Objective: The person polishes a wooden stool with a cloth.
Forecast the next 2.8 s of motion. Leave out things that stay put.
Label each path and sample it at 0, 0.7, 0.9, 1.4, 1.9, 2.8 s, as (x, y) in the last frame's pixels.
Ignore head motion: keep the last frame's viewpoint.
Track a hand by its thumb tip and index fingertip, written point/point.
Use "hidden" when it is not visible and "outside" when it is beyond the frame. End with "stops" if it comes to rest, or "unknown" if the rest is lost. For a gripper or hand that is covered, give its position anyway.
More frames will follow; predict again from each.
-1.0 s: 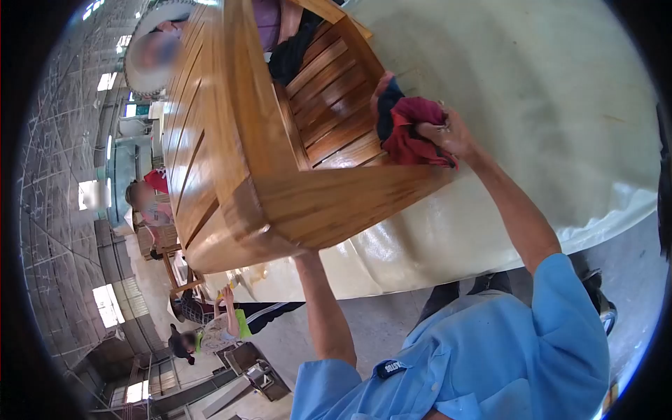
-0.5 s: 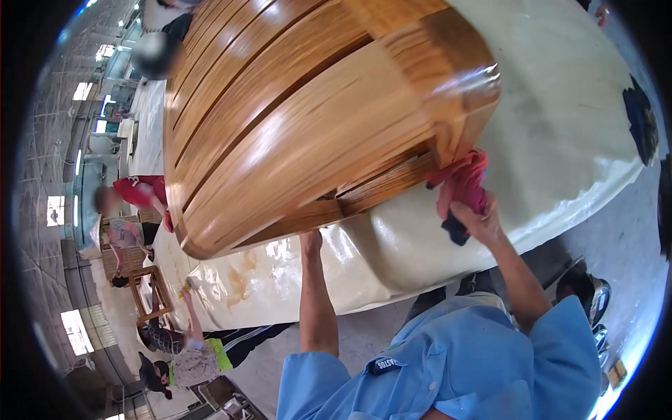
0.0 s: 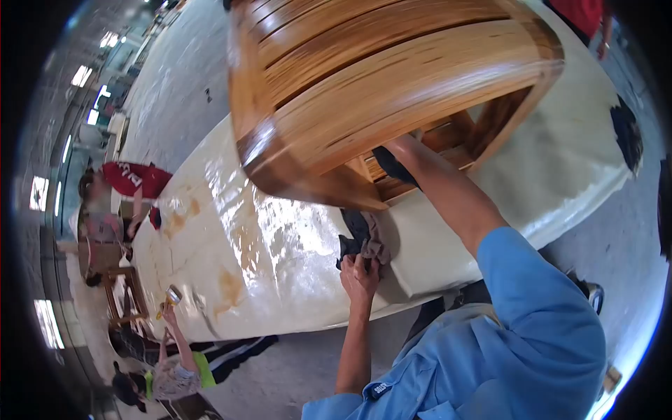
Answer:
wooden stool: (388, 94) (364, 76) (368, 59) (391, 72) (403, 62) (524, 6)
red and dark blue cloth: (393, 164) (459, 212) (489, 183) (482, 147) (454, 184) (350, 258)
brown and black cloth: (362, 239) (335, 221) (317, 201) (341, 190) (356, 203) (346, 220)
left hand: (375, 261)/(365, 260) (323, 217)/(329, 204) (303, 188)/(306, 170) (322, 191)/(319, 177) (382, 227)/(377, 221) (323, 267)/(308, 267)
right hand: (356, 127)/(358, 117) (490, 195)/(477, 179) (530, 138)/(505, 126) (517, 105)/(500, 91) (467, 167)/(462, 164) (489, 64)/(511, 54)

